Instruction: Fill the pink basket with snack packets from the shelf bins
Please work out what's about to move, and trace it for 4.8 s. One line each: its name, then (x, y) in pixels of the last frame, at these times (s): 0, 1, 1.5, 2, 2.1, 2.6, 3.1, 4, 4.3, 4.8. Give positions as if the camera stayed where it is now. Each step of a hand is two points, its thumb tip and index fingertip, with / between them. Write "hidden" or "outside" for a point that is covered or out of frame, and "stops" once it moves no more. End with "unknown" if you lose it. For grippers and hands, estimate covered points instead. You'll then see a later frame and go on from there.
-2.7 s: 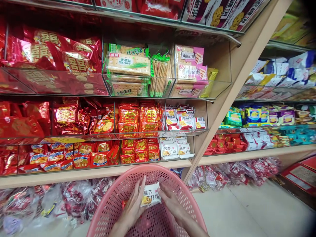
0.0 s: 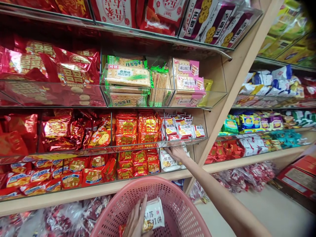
stack of white soda cracker packets: (153, 215) (153, 215) (153, 214) (153, 215) (153, 216) (155, 213) (152, 220) (147, 215) (154, 220) (153, 221)
single white soda cracker packet: (168, 161) (168, 161) (169, 160) (172, 156) (176, 158) (175, 194) (166, 206) (160, 208) (156, 207) (155, 209)
left hand: (145, 236)/(144, 197) (144, 232)/(144, 198) (144, 230)/(144, 196) (147, 232)/(145, 197) (146, 232)/(144, 197) (150, 225)/(145, 194) (149, 232)/(144, 196) (150, 225)/(143, 193) (150, 227)/(139, 193) (150, 229)/(136, 193)
right hand: (166, 148)/(169, 148) (170, 156)/(170, 147) (174, 152)/(171, 147) (182, 160)/(178, 153) (185, 165)/(181, 158) (183, 203)/(180, 204) (175, 202)/(169, 203) (166, 197)/(162, 201) (161, 194)/(159, 202) (159, 197)/(159, 204)

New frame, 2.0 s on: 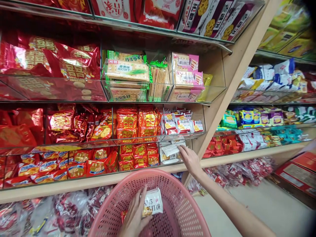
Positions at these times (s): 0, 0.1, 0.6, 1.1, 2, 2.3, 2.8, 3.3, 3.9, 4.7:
single white soda cracker packet: (171, 150) (174, 152) (173, 184) (164, 195) (159, 197) (155, 196) (154, 198) (151, 200) stops
left hand: (146, 217)/(145, 188) (146, 217)/(144, 188) (150, 211)/(145, 185) (148, 218)/(144, 187) (149, 211)/(143, 184) (150, 213)/(139, 184) (149, 215)/(136, 183) (148, 214)/(136, 184) (149, 213)/(137, 184) (151, 213)/(139, 184)
right hand: (181, 154)/(177, 147) (183, 159)/(180, 152) (180, 192)/(177, 193) (172, 191)/(167, 192) (164, 187)/(161, 191) (159, 184)/(158, 191) (158, 187)/(158, 193) (157, 189)/(157, 192) stops

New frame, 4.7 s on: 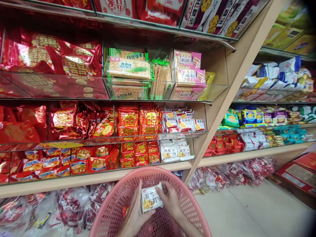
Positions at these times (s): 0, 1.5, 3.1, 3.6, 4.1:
stack of white soda cracker packets: (152, 201) (153, 202) (151, 198) (150, 196) (147, 196)
single white soda cracker packet: (152, 197) (153, 196) (150, 188) (148, 186) (147, 186)
left hand: (151, 209)/(139, 181) (152, 210)/(146, 182) (147, 196)/(143, 175) (144, 192)/(140, 175) (143, 192)/(136, 175)
right hand: (156, 186)/(157, 187) outside/(145, 226) (154, 229)/(145, 218) unknown

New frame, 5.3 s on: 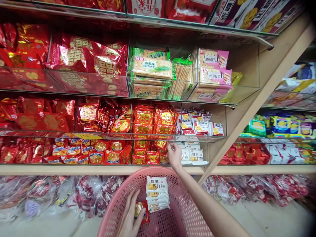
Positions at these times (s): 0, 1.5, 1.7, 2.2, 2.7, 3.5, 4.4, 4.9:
red and gold snack packet: (162, 147) (141, 222) (132, 217) (137, 214) (169, 229) (171, 213) stops
red snack packet with blue label: (142, 211) (142, 211) (142, 211) (142, 211) (142, 211) (144, 217) (133, 226) (141, 181)
left hand: (140, 207)/(139, 191) (139, 235)/(143, 199) (134, 230)/(135, 198) (142, 228)/(139, 191) outside/(172, 198) (134, 236)/(143, 203) outside/(135, 214) (139, 190)/(141, 164)
right hand: (168, 144)/(167, 147) (147, 212)/(149, 221) (156, 210)/(155, 214) (177, 223)/(174, 223) (167, 227)/(159, 216) (173, 218)/(168, 207) stops

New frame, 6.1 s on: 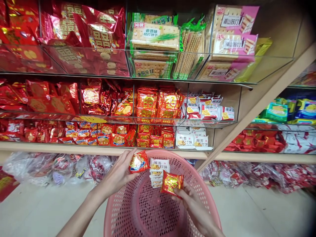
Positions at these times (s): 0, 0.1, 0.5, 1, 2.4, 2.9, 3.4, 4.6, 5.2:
red and gold snack packet: (172, 184) (173, 185) (173, 188) (174, 187) (177, 188) (175, 185) (173, 181) (173, 179) (170, 182)
red snack packet with blue label: (139, 162) (138, 163) (136, 162) (142, 161) (136, 153) (139, 154) (139, 154) (146, 187) (144, 189)
left hand: (138, 171)/(138, 147) (137, 171)/(137, 147) (137, 171)/(135, 146) (141, 170)/(140, 146) (135, 162)/(134, 141) (138, 164)/(137, 141) (138, 164)/(138, 143) (140, 197)/(145, 176) (144, 177)/(147, 165)
right hand: (174, 186)/(170, 178) (175, 187)/(171, 179) (176, 190)/(173, 182) (176, 190)/(173, 183) (180, 191)/(178, 187) (179, 187)/(176, 181) (182, 177)/(174, 175) (175, 182)/(172, 175) (172, 183)/(168, 178)

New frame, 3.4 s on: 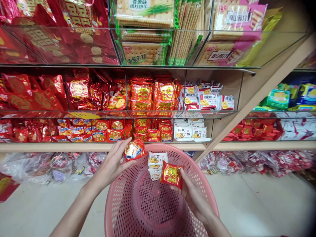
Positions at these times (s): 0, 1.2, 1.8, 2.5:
red and gold snack packet: (172, 174) (171, 173) (168, 175) (154, 168)
red snack packet with blue label: (134, 150) (145, 181) (142, 184) (142, 184)
left hand: (135, 160)/(133, 139) (140, 191)/(144, 170) (142, 171)/(145, 160) (153, 179)/(159, 155)
right hand: (180, 170)/(173, 168) (173, 175)/(171, 168) (171, 177)/(167, 172) (161, 176)/(157, 168)

